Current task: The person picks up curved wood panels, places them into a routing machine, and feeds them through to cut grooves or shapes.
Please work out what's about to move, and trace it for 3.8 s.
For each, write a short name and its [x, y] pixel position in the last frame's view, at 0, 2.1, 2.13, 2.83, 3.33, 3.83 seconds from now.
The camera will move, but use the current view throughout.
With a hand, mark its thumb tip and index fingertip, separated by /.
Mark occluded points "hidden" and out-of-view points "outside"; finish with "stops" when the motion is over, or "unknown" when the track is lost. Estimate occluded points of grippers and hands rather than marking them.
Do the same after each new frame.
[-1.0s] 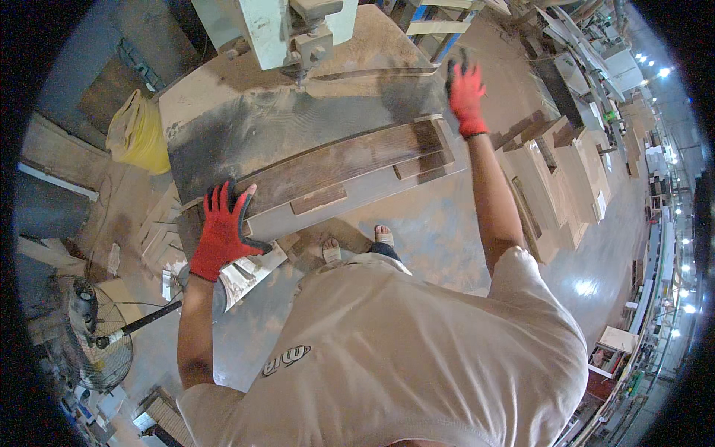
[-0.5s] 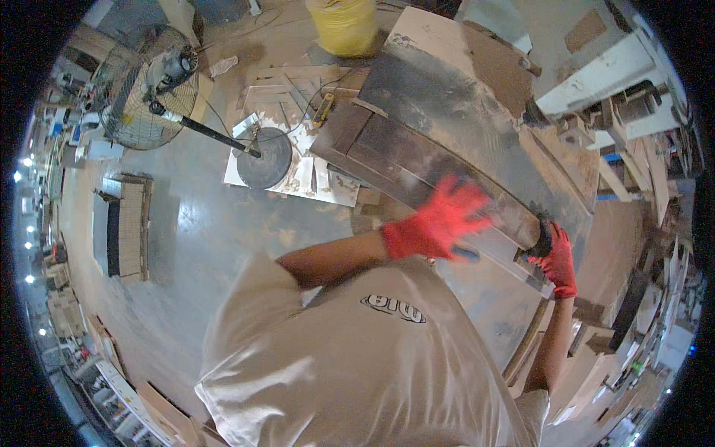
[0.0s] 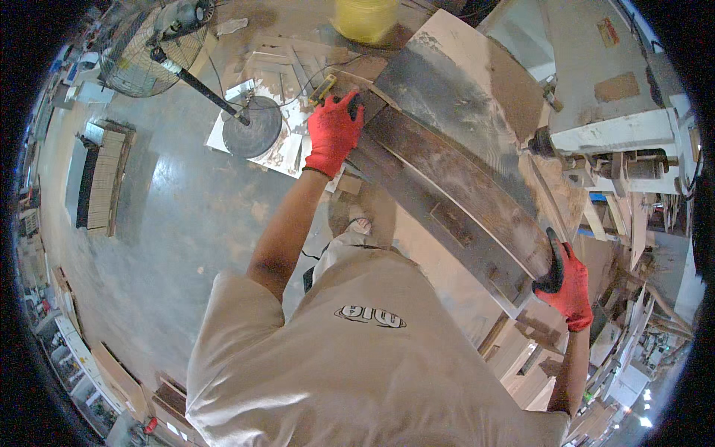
curved dark wood panel: [460, 182] [446, 203] [415, 175] [416, 165] [432, 176] [455, 181]
long wooden routing jig with stop blocks: [438, 218] [444, 238] [438, 235] [406, 190] [406, 190] [412, 203]
left hand: [361, 108]/[354, 91] [467, 239]/[504, 205] [477, 249]/[512, 215] [494, 257]/[527, 227] [417, 115]/[434, 97] [345, 113]/[323, 88]
right hand: [537, 291]/[555, 240] [527, 259]/[535, 264] [525, 259]/[533, 264] [540, 225]/[558, 229] [496, 224]/[521, 208] [383, 160]/[407, 113]

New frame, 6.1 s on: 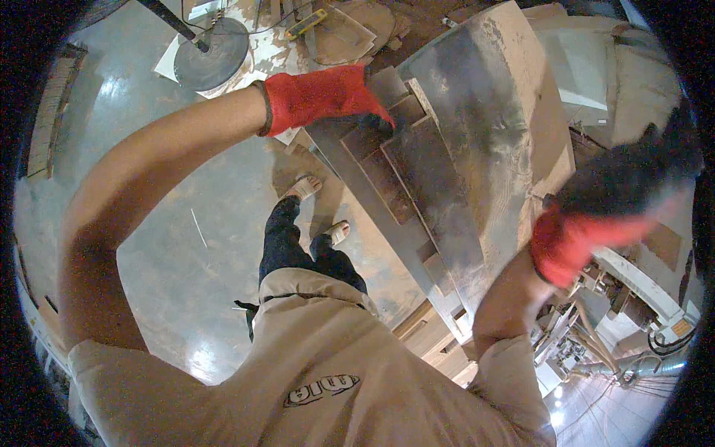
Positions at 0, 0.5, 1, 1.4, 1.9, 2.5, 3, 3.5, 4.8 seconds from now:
curved dark wood panel: [449, 218] [449, 218] [449, 218] [429, 214] [432, 210] [437, 201] [446, 213] [447, 170] [457, 115]
long wooden routing jig with stop blocks: [409, 229] [407, 229] [425, 270] [399, 242] [400, 234] [404, 211] [415, 240] [423, 202] [437, 156]
thin wood offcut strip: [532, 239] [532, 239] [532, 239] [532, 239] [532, 239] [531, 225] [474, 275] [424, 311] [424, 311]
left hand: [387, 124]/[388, 93] [343, 110]/[362, 98] [354, 93]/[367, 44] [401, 111]/[415, 67] [352, 114]/[326, 56] [339, 80]/[325, 26] [399, 75]/[403, 27] [356, 59]/[331, 27] [333, 14]/outside
right hand: [511, 110]/[554, 82] [427, 84]/[468, 59] [419, 222]/[464, 197] [506, 278]/[521, 285] [466, 312]/[471, 318] [518, 264]/[527, 266] [483, 303]/[496, 312] [489, 273]/[498, 281] [523, 216]/[530, 219]

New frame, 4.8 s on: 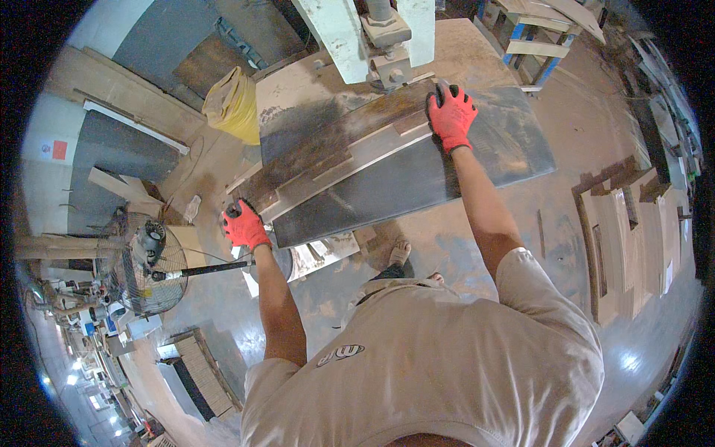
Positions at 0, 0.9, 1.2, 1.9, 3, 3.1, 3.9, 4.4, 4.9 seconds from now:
curved dark wood panel: [330, 142] [331, 127] [337, 121] [348, 118] [384, 111] [388, 110] [424, 111] [430, 112] [434, 114]
long wooden routing jig with stop blocks: [341, 171] [341, 154] [344, 147] [353, 141] [391, 131] [395, 131] [432, 132] [438, 132] [443, 136]
left hand: [241, 201]/[225, 211] [242, 176]/[226, 185] [244, 170]/[226, 180] [250, 159]/[231, 168] [280, 137]/[259, 144] [284, 135]/[262, 141] [316, 118]/[296, 123] [320, 116]/[299, 121] [324, 115]/[302, 119]
right hand: [432, 97]/[444, 87] [437, 92]/[448, 81] [435, 92]/[445, 77] [443, 92]/[454, 76] [482, 101]/[496, 80] [487, 101]/[500, 80] [529, 111]/[541, 99] [536, 113]/[546, 102] [542, 123]/[551, 108]

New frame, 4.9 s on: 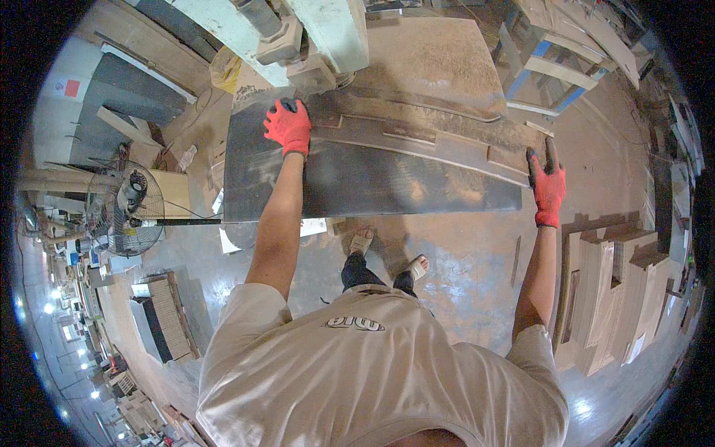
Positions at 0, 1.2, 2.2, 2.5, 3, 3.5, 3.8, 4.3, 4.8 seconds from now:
curved dark wood panel: [413, 118] [417, 131] [417, 136] [419, 136] [389, 166] [378, 176] stops
long wooden routing jig with stop blocks: [410, 145] [412, 158] [410, 164] [411, 166] [389, 196] [377, 201] [376, 202] [376, 211] [376, 211]
left hand: [298, 101]/[278, 102] [305, 102]/[281, 100] [307, 104]/[285, 101] [310, 103]/[288, 99] [270, 153]/[251, 154] [372, 230]/[368, 180] [372, 228]/[368, 180] [376, 228]/[371, 179] [380, 228]/[375, 180]
right hand: [531, 155]/[549, 142] [536, 179]/[556, 169] [536, 191]/[555, 184] [536, 198]/[555, 194] [508, 199]/[529, 185] [480, 73]/[499, 51] outside outside outside

